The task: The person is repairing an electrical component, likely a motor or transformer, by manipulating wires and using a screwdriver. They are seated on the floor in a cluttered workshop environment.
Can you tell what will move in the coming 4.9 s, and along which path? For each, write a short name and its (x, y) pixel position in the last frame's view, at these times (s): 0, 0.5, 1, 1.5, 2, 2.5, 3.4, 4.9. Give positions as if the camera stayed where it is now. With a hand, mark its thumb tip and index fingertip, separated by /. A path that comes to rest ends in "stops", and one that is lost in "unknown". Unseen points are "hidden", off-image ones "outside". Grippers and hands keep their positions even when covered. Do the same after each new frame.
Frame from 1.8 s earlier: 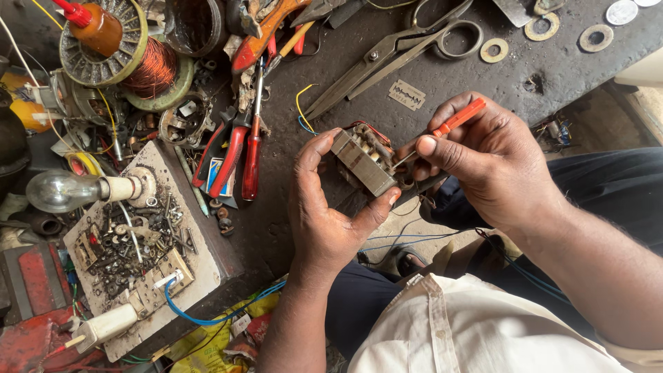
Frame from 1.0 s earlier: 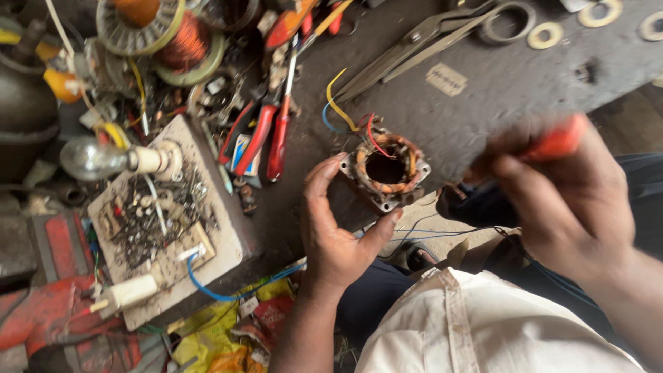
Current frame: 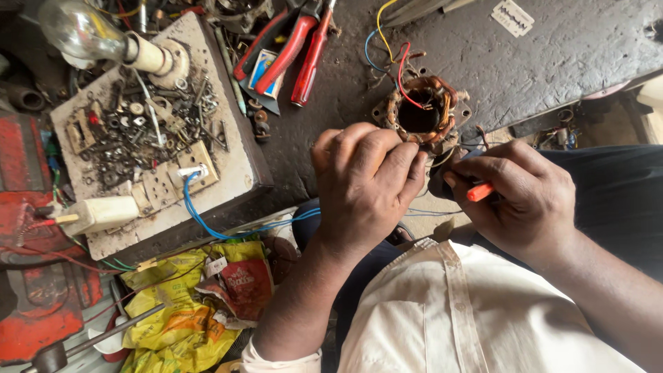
small orange-handled screwdriver: (479, 192) (459, 185) (445, 167) (453, 159) (453, 156) (450, 155) (450, 153) (452, 148)
left hand: (426, 158)/(412, 147) (415, 157)/(410, 147) (413, 163)/(410, 146) (422, 165)/(410, 153) (421, 167)/(414, 155) (405, 179)/(394, 170) (427, 162)/(410, 161) (424, 157)/(408, 156)
right hand: (451, 182)/(460, 164) (441, 170)/(445, 147) (436, 171)/(430, 139) (444, 163)/(434, 133) (448, 166)/(436, 136) (447, 159)/(438, 132) (448, 160)/(434, 130) (452, 159)/(442, 126)

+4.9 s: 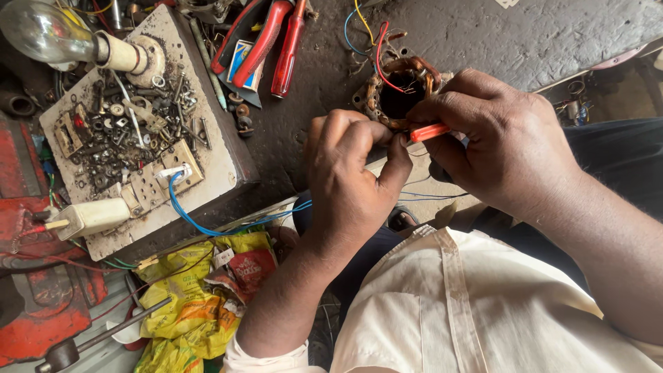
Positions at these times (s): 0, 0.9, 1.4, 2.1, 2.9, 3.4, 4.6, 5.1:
motor stator with copper windings: (401, 94) (400, 95) (398, 96) (399, 99) (399, 99) (403, 91) (415, 74) (411, 74)
small orange-handled screwdriver: (430, 132) (427, 136) (427, 135) (528, 175) (532, 197) (513, 184) (501, 163) (491, 139)
left hand: (401, 143)/(385, 142) (418, 159)/(389, 146) (403, 164)/(393, 159) (373, 184)/(365, 170) (415, 155)/(329, 87) (414, 141)/(340, 83) (416, 143)/(352, 100) (409, 145)/(345, 105)
right hand: (431, 142)/(418, 109) (426, 145)/(418, 117) (426, 146)/(418, 120) (476, 180)/(480, 168) (517, 197)/(486, 195) (495, 201)/(486, 180) (467, 165)/(474, 136) (459, 150)/(462, 122)

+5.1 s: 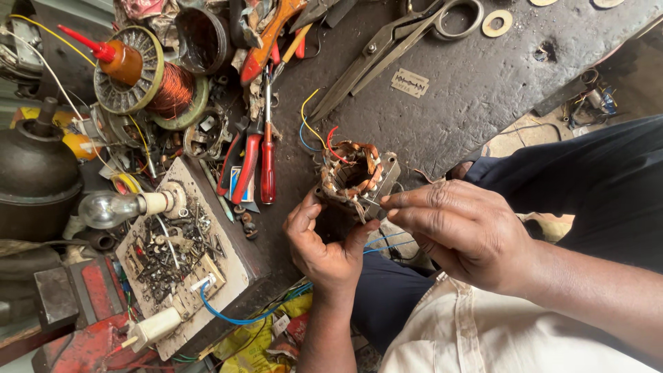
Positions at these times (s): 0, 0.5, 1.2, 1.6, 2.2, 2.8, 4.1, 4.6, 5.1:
motor stator with copper windings: (355, 176) (355, 178) (348, 185) (346, 184) (347, 185) (337, 192) (357, 175) (365, 170) (365, 170)
small orange-handled screwdriver: (427, 223) (410, 206) (385, 172) (381, 162) (371, 154) (353, 175) (475, 220) (470, 227) (483, 215)
left hand: (377, 227)/(316, 207) (377, 227)/(316, 207) (371, 228)/(311, 209) (371, 229)/(311, 210) (373, 232)/(314, 213) (375, 229)/(314, 213) (377, 218)/(330, 211) (360, 218)/(346, 215) (353, 252)/(345, 255)
right hand: (410, 231)/(398, 214) (392, 217)/(390, 184) (381, 196)/(350, 147) (379, 186)/(350, 143) (368, 177)/(344, 142) (346, 198)/(352, 174) (465, 237)/(460, 226) (463, 241)/(458, 231) (475, 229)/(471, 222)

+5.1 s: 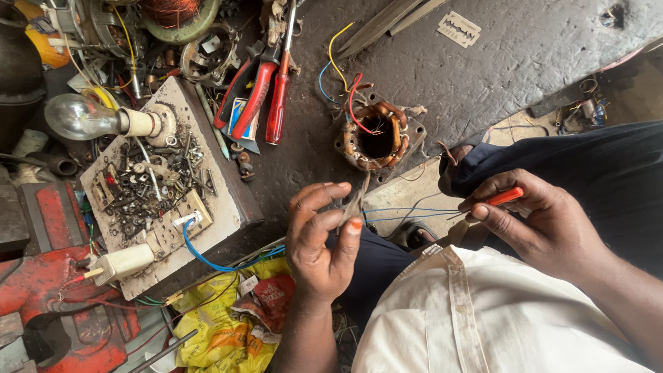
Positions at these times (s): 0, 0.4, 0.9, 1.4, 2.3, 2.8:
motor stator with copper windings: (378, 138) (378, 138) (378, 138) (378, 138) (361, 115) (356, 111)
small orange-handled screwdriver: (492, 202) (492, 205) (531, 150) (448, 146) (441, 124) (542, 58)
left hand: (358, 217)/(348, 219) (349, 218)/(348, 217) (345, 208)/(329, 191) (379, 190)/(312, 152) (363, 167)/(311, 110) (363, 174)/(300, 107)
right hand: (481, 215)/(477, 207) (483, 215)/(480, 204) (509, 173)/(496, 153) (438, 166)/(414, 121) (436, 146)/(395, 115) (512, 97)/(506, 34)

